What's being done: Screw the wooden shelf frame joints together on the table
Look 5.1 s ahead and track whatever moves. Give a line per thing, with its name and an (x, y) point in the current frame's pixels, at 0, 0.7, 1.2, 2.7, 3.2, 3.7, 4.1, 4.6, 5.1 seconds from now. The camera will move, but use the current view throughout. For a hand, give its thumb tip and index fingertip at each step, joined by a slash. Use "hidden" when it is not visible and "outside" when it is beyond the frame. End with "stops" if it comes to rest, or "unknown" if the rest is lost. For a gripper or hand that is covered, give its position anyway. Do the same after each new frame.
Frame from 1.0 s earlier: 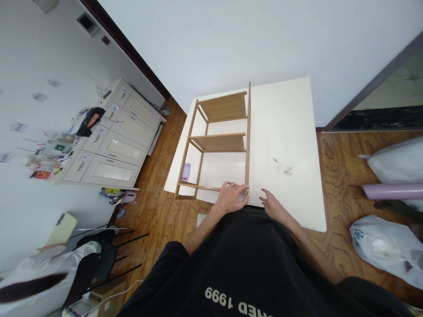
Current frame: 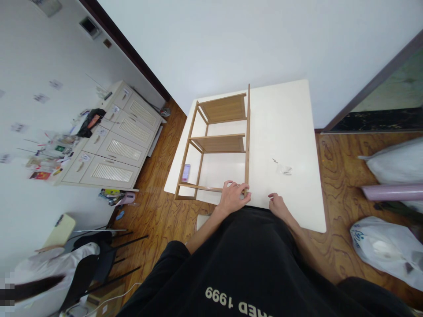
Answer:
right hand: (270, 202)/(267, 196) (261, 199)/(261, 202) (254, 193)/(251, 190) (251, 192)/(252, 194) (251, 207)/(249, 191) (254, 197)/(248, 193) (252, 190)/(251, 196) (252, 192)/(250, 195) (253, 194)/(248, 193)

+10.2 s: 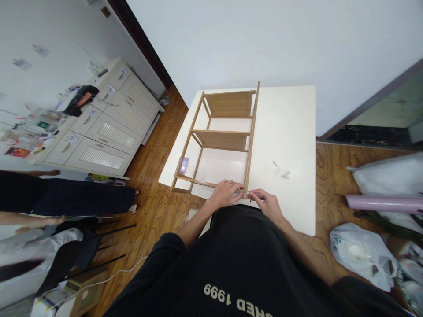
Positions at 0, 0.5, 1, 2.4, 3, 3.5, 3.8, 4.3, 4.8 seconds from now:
right hand: (251, 194)/(249, 196) (251, 193)/(252, 194) (253, 194)/(253, 194) (252, 196)/(247, 191) (250, 186)/(250, 196) (252, 192)/(252, 187) (252, 195)/(251, 188) (252, 191)/(251, 190) (253, 196)/(249, 195)

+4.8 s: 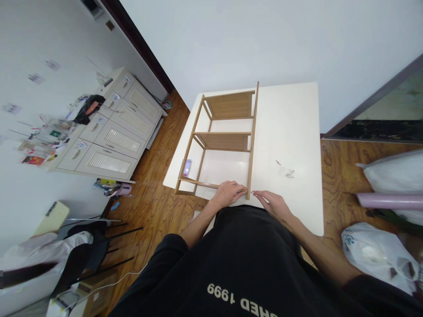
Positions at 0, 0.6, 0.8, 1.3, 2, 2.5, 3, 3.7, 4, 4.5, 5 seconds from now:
right hand: (256, 196)/(252, 195) (253, 189)/(254, 185) (257, 183)/(255, 193) (252, 187)/(253, 191) (255, 193)/(251, 191) (252, 191)/(254, 195) (253, 197)/(249, 192) (251, 184)/(256, 193) (252, 185)/(253, 190) (254, 192)/(252, 193) (250, 188)/(254, 199)

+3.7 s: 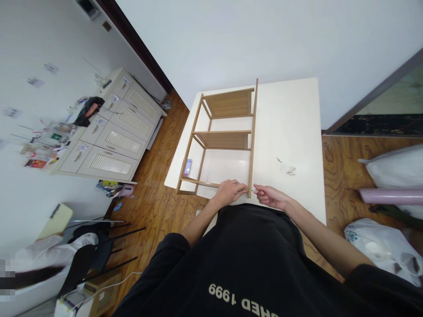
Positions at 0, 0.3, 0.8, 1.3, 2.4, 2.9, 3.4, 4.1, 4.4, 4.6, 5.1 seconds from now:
right hand: (252, 182)/(258, 192) (253, 184)/(254, 188) (255, 190)/(253, 191) (252, 187)/(256, 198) (253, 187)/(254, 194) (252, 176)/(253, 189) (255, 191)/(254, 179) (252, 186)/(256, 200) (257, 194)/(254, 199) (256, 202)/(254, 194) (250, 190)/(259, 195)

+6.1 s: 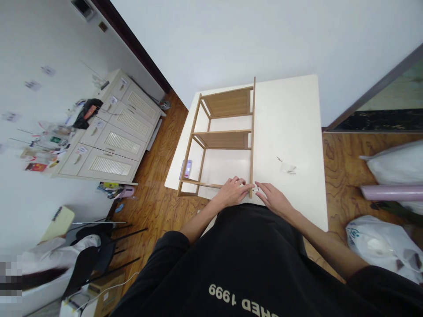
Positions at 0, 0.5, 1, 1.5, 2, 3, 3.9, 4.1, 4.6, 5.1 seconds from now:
right hand: (257, 193)/(253, 183) (254, 189)/(255, 202) (261, 189)/(256, 196) (256, 192)/(256, 195) (251, 179)/(255, 190) (255, 187)/(256, 197) (256, 199)/(257, 197) (255, 197)/(255, 194) (253, 177)/(255, 191) (253, 181)/(254, 189)

